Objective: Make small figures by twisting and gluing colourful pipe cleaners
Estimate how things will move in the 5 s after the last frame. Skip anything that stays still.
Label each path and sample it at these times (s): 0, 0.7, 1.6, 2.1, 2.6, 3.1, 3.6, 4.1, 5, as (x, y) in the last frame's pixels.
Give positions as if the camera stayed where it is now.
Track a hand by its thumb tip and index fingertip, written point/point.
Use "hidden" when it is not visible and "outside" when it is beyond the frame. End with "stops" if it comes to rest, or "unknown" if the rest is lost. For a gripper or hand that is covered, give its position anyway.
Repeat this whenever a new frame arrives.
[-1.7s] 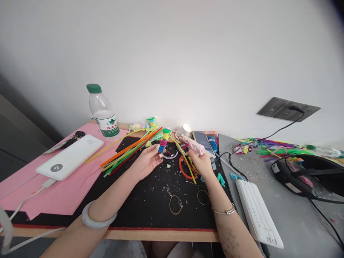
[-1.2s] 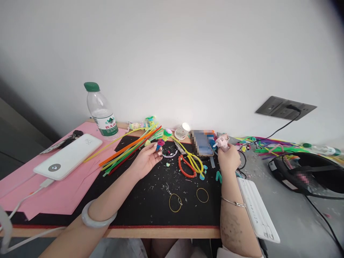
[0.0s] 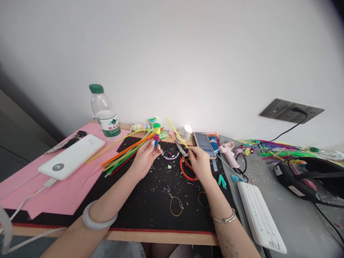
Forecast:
multicoloured pipe cleaner figure: (156, 135) (160, 136) (164, 140) (168, 143) (170, 146) (171, 147) stops
yellow pipe cleaner: (183, 141) (179, 178) (189, 165) (191, 170) (185, 161) (180, 153) (179, 154) (205, 191) (178, 156)
left hand: (157, 142)/(156, 144) (160, 144)/(161, 145) (163, 146)/(165, 149) (167, 150)/(170, 150) (169, 152)/(172, 151) (169, 153)/(170, 151) (171, 156)/(170, 154) (171, 153)/(167, 154) (171, 153)/(167, 155)
right hand: (191, 151)/(185, 150) (168, 168)/(163, 164) (181, 151)/(180, 160) (183, 151)/(178, 154) unknown

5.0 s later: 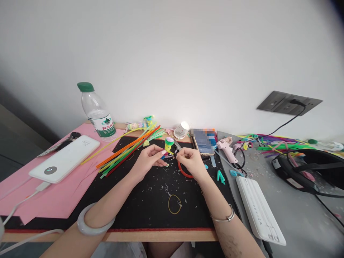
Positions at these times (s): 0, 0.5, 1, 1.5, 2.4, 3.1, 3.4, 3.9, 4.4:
multicoloured pipe cleaner figure: (167, 147) (165, 148) (165, 148) (165, 148) (165, 148) (165, 152) (170, 166) (173, 164) (164, 150)
yellow pipe cleaner: (172, 153) (195, 177) (197, 178) (200, 162) (199, 161) (194, 178) (199, 185) (183, 159) (170, 157)
left hand: (168, 151)/(164, 153) (163, 151)/(162, 151) (165, 151)/(163, 151) (164, 150)/(162, 152) (165, 150)/(164, 150) (163, 154)/(163, 156) (167, 168)/(169, 170) (171, 167)/(168, 169) (165, 151)/(163, 154)
right hand: (176, 155)/(178, 160) (177, 154)/(177, 156) (179, 152)/(178, 156) (174, 154)/(173, 158) (174, 156)/(175, 162) (176, 155)/(176, 159) (174, 163)/(178, 164) (177, 159)/(177, 164) (176, 158)/(170, 161)

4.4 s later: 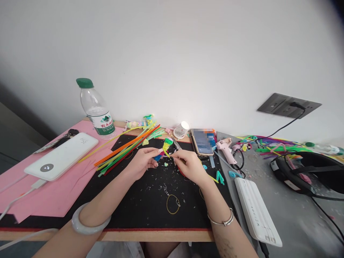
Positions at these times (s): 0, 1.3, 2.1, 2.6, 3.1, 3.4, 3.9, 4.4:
multicoloured pipe cleaner figure: (164, 150) (166, 153) (171, 165) (167, 167) (166, 151) (172, 173) (167, 171) (163, 147)
yellow pipe cleaner: (169, 156) (206, 165) (190, 164) (181, 163) (173, 158) (185, 152) (199, 161) (169, 154)
left hand: (164, 151)/(163, 153) (166, 155)/(164, 158) (168, 167)/(167, 170) (170, 166)/(164, 171) (164, 154)/(163, 158) (168, 175)/(167, 178) (170, 172)/(164, 176) (163, 150)/(163, 152)
right hand: (175, 158)/(170, 161) (175, 159)/(170, 162) (196, 163)/(199, 167) (174, 162)/(172, 169) (178, 158)/(178, 165) (176, 162)/(179, 168) (171, 164)/(174, 170) (174, 157)/(170, 161)

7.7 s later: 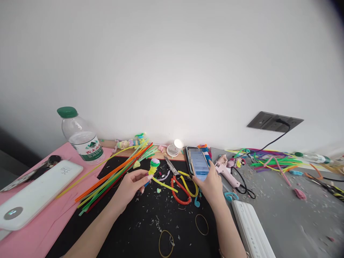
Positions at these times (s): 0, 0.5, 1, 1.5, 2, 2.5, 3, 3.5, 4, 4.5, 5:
right hand: (197, 174)/(210, 160) (198, 168)/(205, 157) (201, 170)/(209, 158) (207, 164)/(207, 155) (208, 166)/(209, 155) (212, 167)/(210, 157) (212, 167)/(210, 157) (210, 167)/(207, 157) stops

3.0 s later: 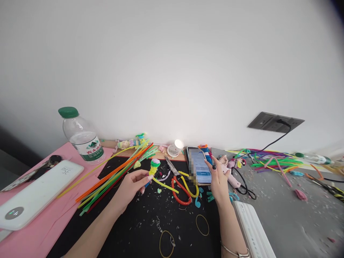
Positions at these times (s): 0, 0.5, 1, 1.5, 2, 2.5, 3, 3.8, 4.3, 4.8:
smartphone in pale case: (201, 166) (201, 166) (201, 166) (200, 166) (200, 166) (200, 166) (199, 166) (200, 165) (215, 165) (233, 165)
right hand: (213, 167)/(210, 157) (210, 167)/(208, 157) (210, 167)/(208, 157) (208, 164)/(207, 155) (208, 165)/(206, 156) (213, 166)/(210, 157) (205, 160)/(204, 153) (199, 176)/(209, 161) unknown

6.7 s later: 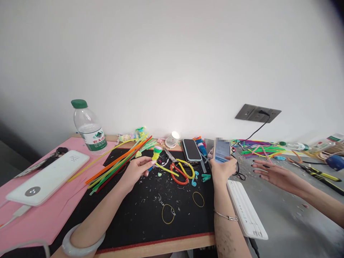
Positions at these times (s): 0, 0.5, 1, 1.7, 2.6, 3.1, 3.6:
multicoloured pipe cleaner figure: (155, 158) (154, 158) (154, 157) (158, 161) (143, 150) (147, 153) (151, 155)
yellow pipe cleaner: (170, 171) (169, 170) (170, 169) (186, 163) (166, 150) (166, 153) (169, 159)
smartphone in pale case: (222, 150) (240, 150) (265, 135) (265, 135) hidden hidden hidden
left hand: (156, 162)/(155, 162) (156, 162)/(155, 162) (156, 160)/(155, 161) (159, 166)/(158, 169) (146, 154)/(145, 154) (149, 156)/(148, 155) (153, 158)/(154, 158)
right hand: (213, 159)/(226, 158) (226, 156)/(238, 162) (221, 154)/(234, 147) (168, 166)/(167, 173) (186, 157)/(183, 157) (216, 161)/(220, 154) (216, 160)/(223, 153)

